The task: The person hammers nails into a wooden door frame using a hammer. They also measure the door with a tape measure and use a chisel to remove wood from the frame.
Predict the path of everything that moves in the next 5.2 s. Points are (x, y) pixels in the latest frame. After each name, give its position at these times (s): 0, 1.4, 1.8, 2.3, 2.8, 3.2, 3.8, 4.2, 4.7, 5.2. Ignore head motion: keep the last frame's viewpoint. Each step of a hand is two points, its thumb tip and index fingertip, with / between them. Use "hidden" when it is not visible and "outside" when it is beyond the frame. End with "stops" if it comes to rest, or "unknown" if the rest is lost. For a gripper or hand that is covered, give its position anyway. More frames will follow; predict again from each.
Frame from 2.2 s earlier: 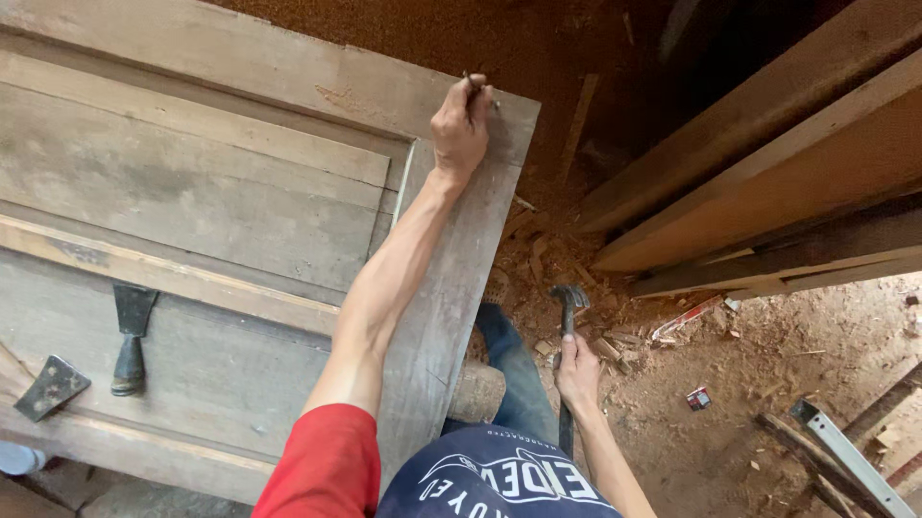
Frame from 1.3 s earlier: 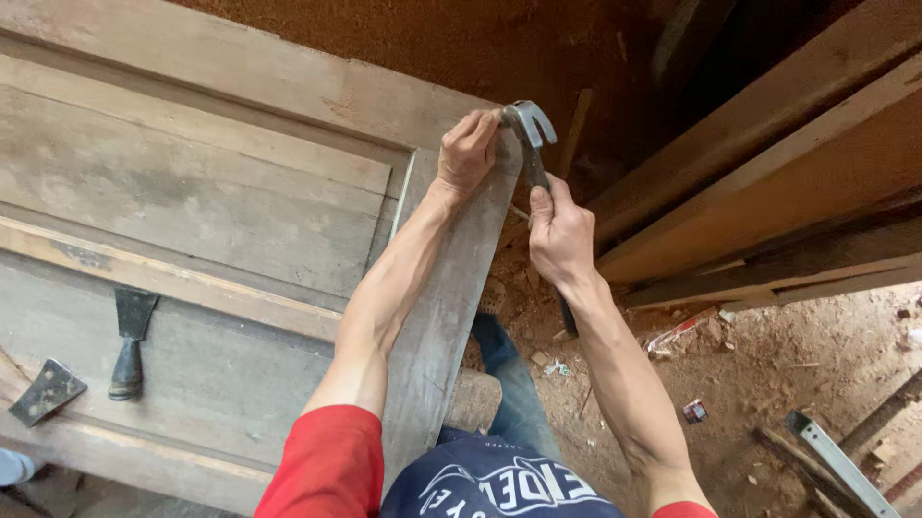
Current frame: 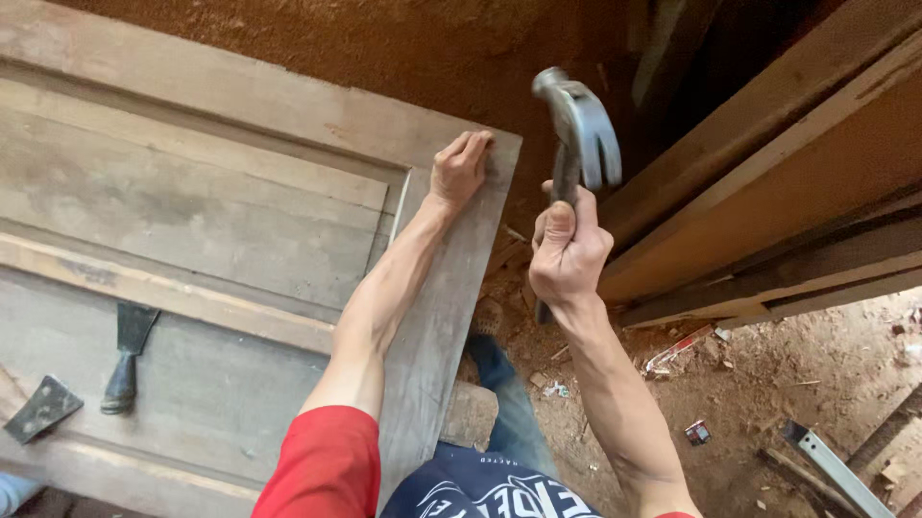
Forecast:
claw hammer with black handle: (565, 187) (529, 201) (530, 202) (546, 200) (539, 236) (530, 278) (532, 218) (535, 225) (538, 207) (497, 300)
left hand: (483, 142)/(488, 135) (478, 150)/(486, 142) (477, 157)/(483, 147) (481, 154)/(484, 146) (484, 166)/(485, 156) (486, 151)/(483, 145) (488, 144)/(485, 138) (488, 158)/(491, 148) (492, 146)/(490, 141) (490, 154)/(487, 152)
right hand: (555, 209)/(548, 194) (521, 204)/(523, 203) (523, 205)/(523, 214) (538, 207)/(529, 213) (533, 226)/(531, 238) (528, 263)/(516, 276) (526, 196)/(518, 206) (523, 216)/(523, 229) (538, 199)/(536, 203) (490, 299)/(490, 309)

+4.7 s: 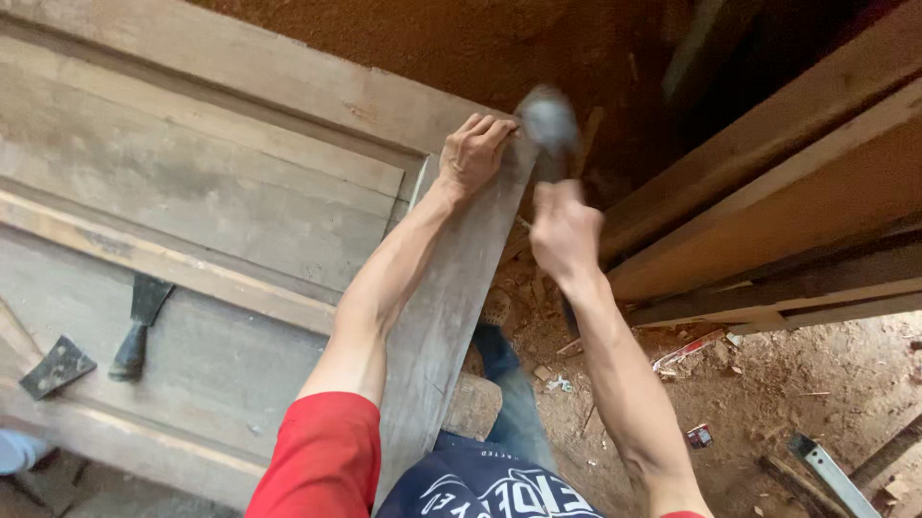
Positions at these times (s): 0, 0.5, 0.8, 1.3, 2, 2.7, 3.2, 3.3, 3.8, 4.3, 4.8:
claw hammer with black handle: (556, 199) (507, 290) (484, 303) (485, 313) (485, 313) (485, 313) (479, 298) (480, 310) (427, 386) (343, 491) (342, 481)
long metal nail: (514, 128) (505, 141) (488, 160) (461, 192) (423, 235) (407, 237) (406, 235) (409, 240) (327, 468) outside outside
left hand: (511, 132)/(510, 127) (510, 140)/(506, 138) (506, 142)/(515, 152) (429, 163)/(439, 170) (408, 220)/(409, 230) (402, 224)/(401, 232) (404, 230)/(403, 234) (394, 230)/(398, 235) outside/(347, 516) outside outside
right hand: (557, 190)/(554, 194) (500, 289)/(499, 299) (476, 308)/(491, 299) (529, 226)/(535, 226) (524, 144)/(502, 143) (516, 147)/(497, 140) (468, 336)/(499, 302) (470, 346)/(496, 315) (418, 412)/(438, 397) (321, 499)/(327, 487) (320, 488)/(328, 472)

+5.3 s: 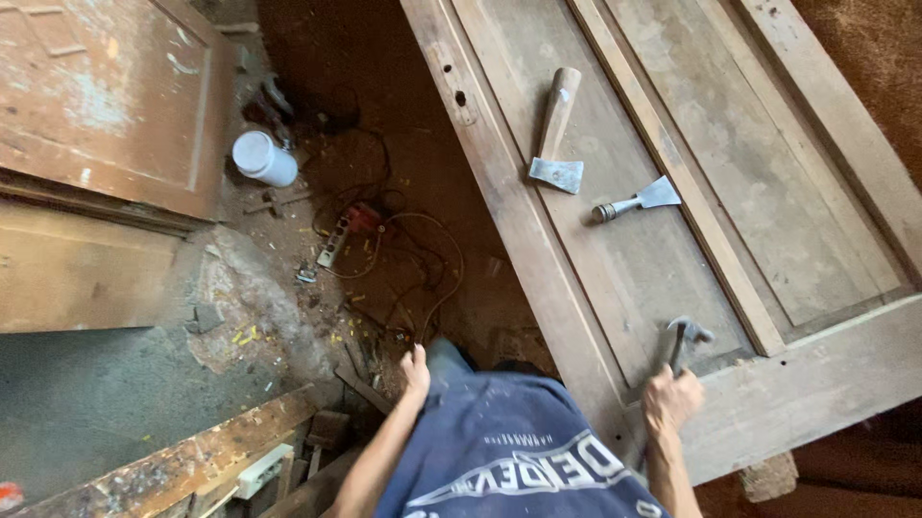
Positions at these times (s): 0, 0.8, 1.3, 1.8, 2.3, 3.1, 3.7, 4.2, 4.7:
claw hammer with black handle: (670, 377) (624, 213) (557, 123) (545, 98) outside outside outside (229, 59) (323, 233)
hatchet with wooden handle: (558, 132) (558, 132) (555, 113) (557, 85) outside outside (245, 12) (236, 77) (333, 238)
long metal nail: hidden hidden hidden (352, 68) outside hidden hidden hidden hidden
left hand: (419, 337)/(421, 349) (352, 210)/(349, 231) (345, 133)/(345, 151) (352, 60)/(361, 81) outside outside (265, 16)/(264, 25) (421, 106)/(448, 114) (435, 153)/(480, 148)
right hand: (666, 361)/(680, 367) (610, 203)/(622, 214) (541, 123)/(557, 117) (502, 94)/(546, 81) outside outside outside (240, 49)/(233, 69) (327, 216)/(312, 243)

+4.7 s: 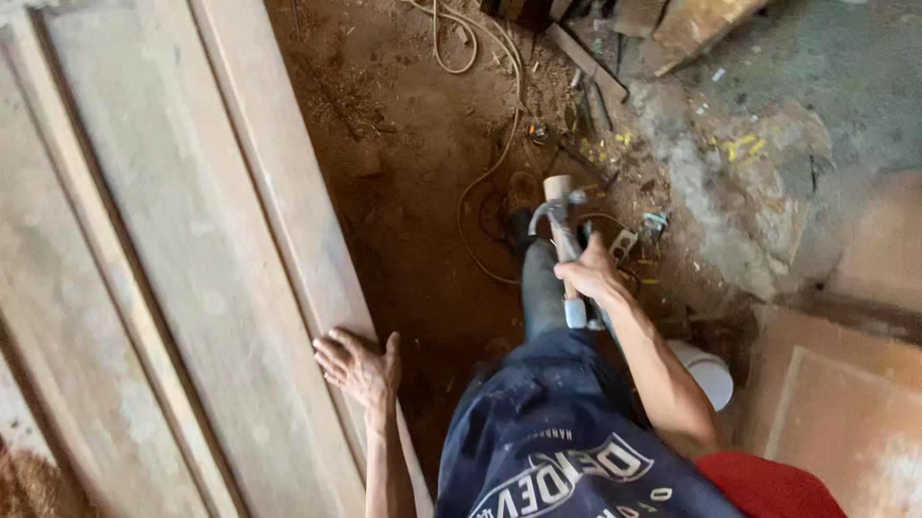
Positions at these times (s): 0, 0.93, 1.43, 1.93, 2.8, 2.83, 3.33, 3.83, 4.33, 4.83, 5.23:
claw hammer with black handle: (573, 256) (517, 98) (509, 137) (509, 137) (509, 137) (509, 137) (509, 137) (509, 137) hidden hidden hidden
hatchet with wooden handle: (566, 252) (514, 85) (514, 85) (514, 85) (514, 85) (514, 85) (514, 85) (514, 85) hidden hidden hidden
orange and black tape measure: (537, 129) (537, 129) (537, 129) (517, 169) (440, 314) (440, 332) (447, 487) (414, 455) (410, 471) (408, 430) (417, 469)
right hand: (559, 275)/(587, 241) (519, 101)/(513, 84) (523, 113)/(530, 123) (508, 109)/(527, 115) (441, 330)/(424, 298) (444, 348)/(424, 316) (427, 468)/(421, 448) (325, 289)/(336, 299) (272, 128)/(280, 136) (301, 190)/(315, 200) (357, 296)/(371, 297)

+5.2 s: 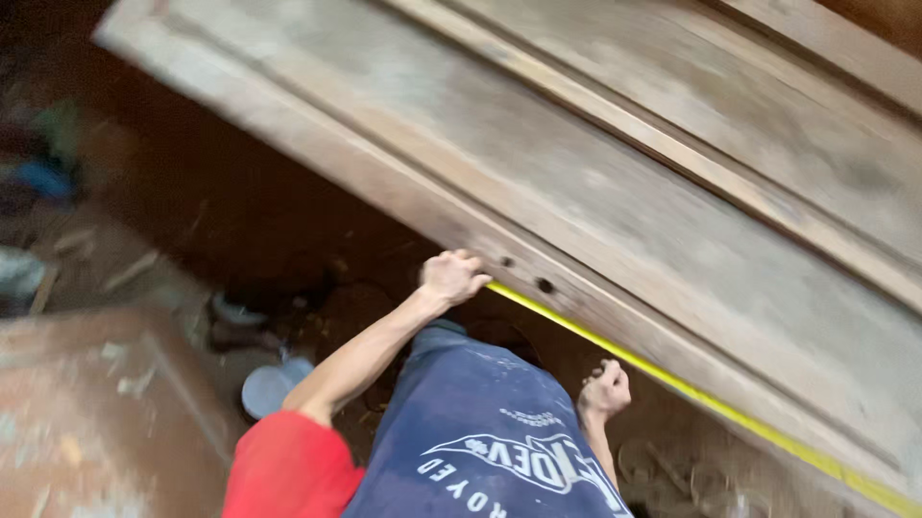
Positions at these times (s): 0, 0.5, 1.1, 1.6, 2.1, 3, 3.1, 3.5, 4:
orange and black tape measure: (468, 279) (346, 207) (252, 145) (160, 87) (146, 69) (105, 37) stops
left hand: (488, 280)/(474, 270) (364, 204)/(348, 202) (272, 139)/(255, 138) (185, 81)/(167, 83) (171, 72)/(159, 68) (128, 39)/(121, 37) stops
right hand: (614, 360)/(602, 362) (485, 274)/(487, 280) (368, 217)/(382, 225) (315, 127)/(328, 134) (273, 99)/(287, 105) (193, 91)/(209, 106) (184, 75)/(203, 92) (170, 57)/(193, 70) (152, 47)/(176, 63)

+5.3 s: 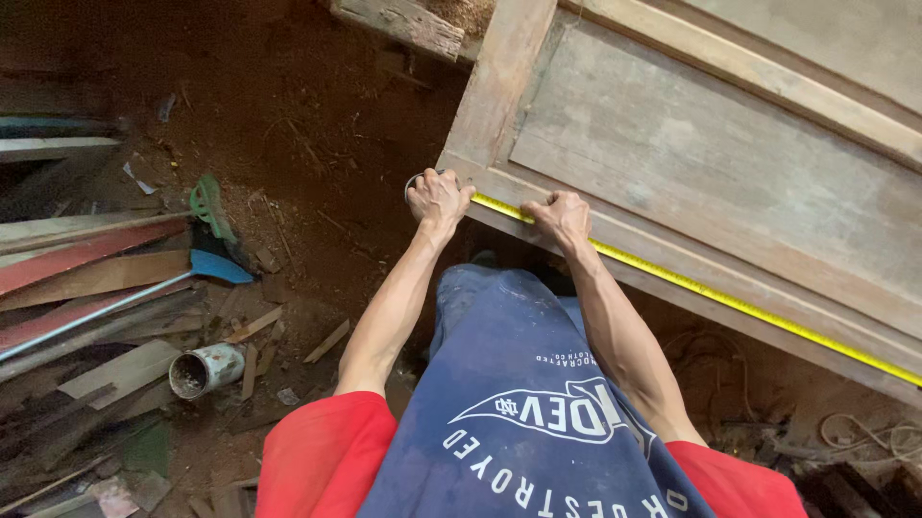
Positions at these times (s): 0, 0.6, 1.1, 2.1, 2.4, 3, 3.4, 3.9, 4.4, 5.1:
orange and black tape measure: (449, 197) (449, 196) (447, 209) (553, 296) (577, 299) (712, 371) (799, 423) outside outside (771, 470)
left hand: (472, 190)/(451, 183) (472, 190)/(451, 184) (478, 193)/(449, 175) (551, 267)/(538, 261) (592, 282)/(578, 277) (726, 365)/(710, 352) (815, 439)/(802, 418) outside outside (779, 459)/(766, 455)
right hand: (526, 207)/(542, 217) (618, 277)/(622, 284) (657, 295)/(653, 301) (835, 363)/(817, 353) (732, 331)/(709, 326) (814, 431)/(794, 420) (831, 475)/(814, 462) outside outside (782, 470)/(789, 470)

